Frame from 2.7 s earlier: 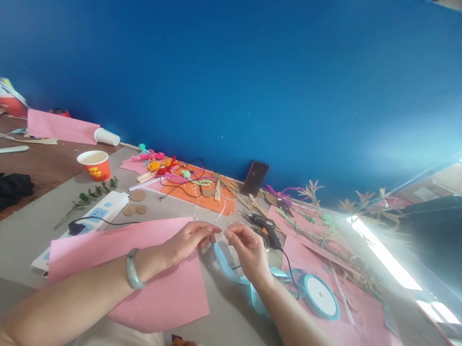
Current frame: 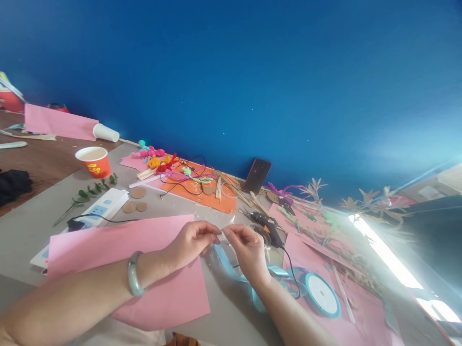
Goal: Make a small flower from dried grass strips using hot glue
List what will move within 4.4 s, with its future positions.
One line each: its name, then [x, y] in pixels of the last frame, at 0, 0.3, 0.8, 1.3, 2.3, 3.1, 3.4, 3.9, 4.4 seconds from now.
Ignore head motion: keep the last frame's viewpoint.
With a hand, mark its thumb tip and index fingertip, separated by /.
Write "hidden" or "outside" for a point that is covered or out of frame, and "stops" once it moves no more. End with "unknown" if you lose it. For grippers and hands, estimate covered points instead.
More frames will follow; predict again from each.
left hand: [215, 235]/[220, 234] [221, 235]/[221, 237] [219, 232]/[217, 242] stops
right hand: [225, 229]/[224, 233] [225, 229]/[224, 234] [222, 231]/[223, 236] [226, 230]/[226, 234] [224, 230]/[224, 236] [223, 229]/[225, 237] [233, 222]/[233, 230] [218, 233]/[220, 234] [226, 225]/[227, 243]

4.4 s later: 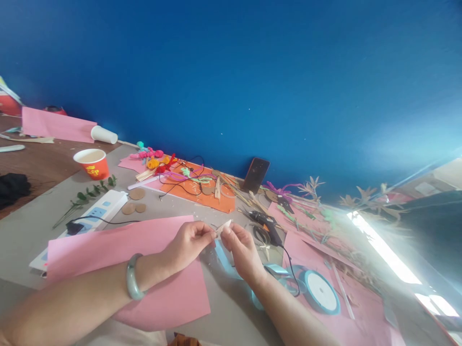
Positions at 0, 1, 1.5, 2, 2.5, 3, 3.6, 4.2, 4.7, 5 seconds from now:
small dried grass flower: [223, 227] [223, 224] [224, 226] [224, 226] [223, 226] [221, 228] [220, 230] [221, 231] [218, 220] [217, 216]
left hand: [216, 232]/[213, 244] [215, 230]/[212, 242] [216, 233]/[213, 243] [216, 232]/[214, 242] [215, 231]/[213, 242] [216, 232]/[214, 243] [217, 234]/[213, 246] [217, 233]/[213, 244] [213, 225]/[209, 235] [211, 223]/[208, 233]
right hand: [225, 224]/[226, 242] [221, 233]/[223, 228] [223, 226]/[226, 239] [225, 226]/[223, 238] [234, 220]/[224, 234] [224, 231]/[222, 230] [225, 227]/[227, 236] [231, 220]/[229, 226] [278, 240]/[268, 220] [283, 238]/[283, 222]

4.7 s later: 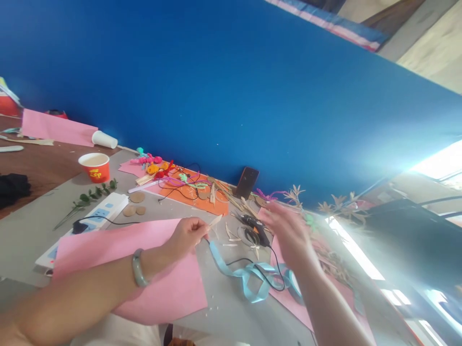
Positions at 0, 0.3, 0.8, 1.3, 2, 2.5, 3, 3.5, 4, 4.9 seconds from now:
right hand: [266, 234]/[258, 219] [270, 234]/[270, 222] [223, 225]/[223, 229] [213, 221]/[215, 230] [215, 224]/[217, 231] [213, 229]/[214, 230] [220, 224]/[225, 224] [219, 224]/[220, 230] stops

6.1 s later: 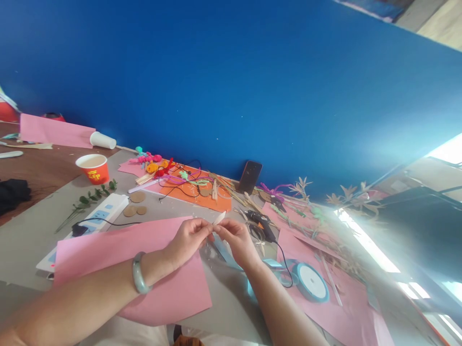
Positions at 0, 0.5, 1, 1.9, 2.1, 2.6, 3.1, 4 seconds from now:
small dried grass flower: [219, 219] [220, 220] [219, 220] [210, 208] stops
black hot glue gun: [261, 222] [261, 222] [261, 222] [261, 222] [260, 222] [273, 213] [240, 222] [219, 221]
left hand: [214, 225]/[213, 233] [214, 225]/[213, 234] [213, 226]/[213, 233] [208, 215]/[204, 222] [208, 215]/[203, 223] [204, 212]/[201, 221] stops
right hand: [215, 226]/[215, 230] [216, 223]/[218, 233] [215, 223]/[218, 234] [266, 216]/[269, 220] [261, 224]/[272, 234] [271, 221]/[271, 225] [233, 231]/[233, 229] [218, 229]/[228, 248]

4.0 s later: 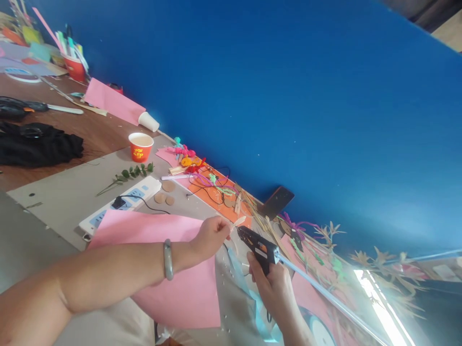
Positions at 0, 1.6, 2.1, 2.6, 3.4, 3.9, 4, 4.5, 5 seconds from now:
black hot glue gun: [259, 247] [258, 246] [258, 247] [258, 246] [258, 246] [259, 245] [270, 246] [288, 258] [275, 258]
right hand: [249, 252]/[252, 274] [249, 252]/[253, 273] [249, 253]/[253, 273] [248, 253]/[254, 274] [249, 252]/[250, 268] [252, 250]/[251, 263] [256, 249]/[255, 263] [272, 259]/[265, 276] [262, 260]/[259, 277]

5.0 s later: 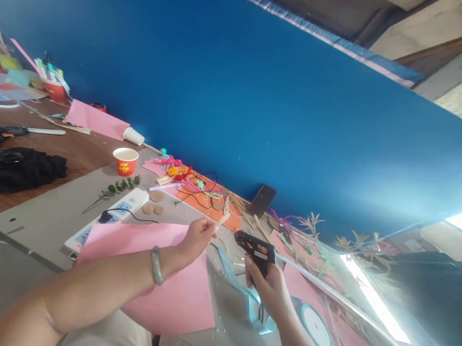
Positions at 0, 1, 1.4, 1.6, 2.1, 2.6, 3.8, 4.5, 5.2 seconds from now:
small dried grass flower: [224, 219] [224, 218] [224, 218] [224, 218] [224, 218] [226, 221] [228, 222] [227, 218] [219, 209]
black hot glue gun: [257, 250] [290, 267] [291, 268] [291, 269] [286, 269] [279, 267] [287, 269] [287, 269] hidden
short dried grass strip: hidden hidden hidden hidden hidden hidden [240, 234] [241, 247] hidden
left hand: [219, 225]/[214, 233] [218, 226]/[215, 232] [221, 229]/[216, 233] [222, 228]/[215, 232] [221, 229]/[215, 232] [225, 231]/[216, 235] [225, 230]/[220, 237] [222, 226]/[217, 235] [216, 217]/[211, 225]
right hand: [246, 254]/[247, 271] [279, 275]/[280, 277] [289, 280]/[289, 279] [289, 279]/[288, 280] [287, 278]/[286, 283] [274, 270]/[272, 269] [239, 238]/[238, 242] [242, 244]/[244, 250] [269, 268]/[268, 271]

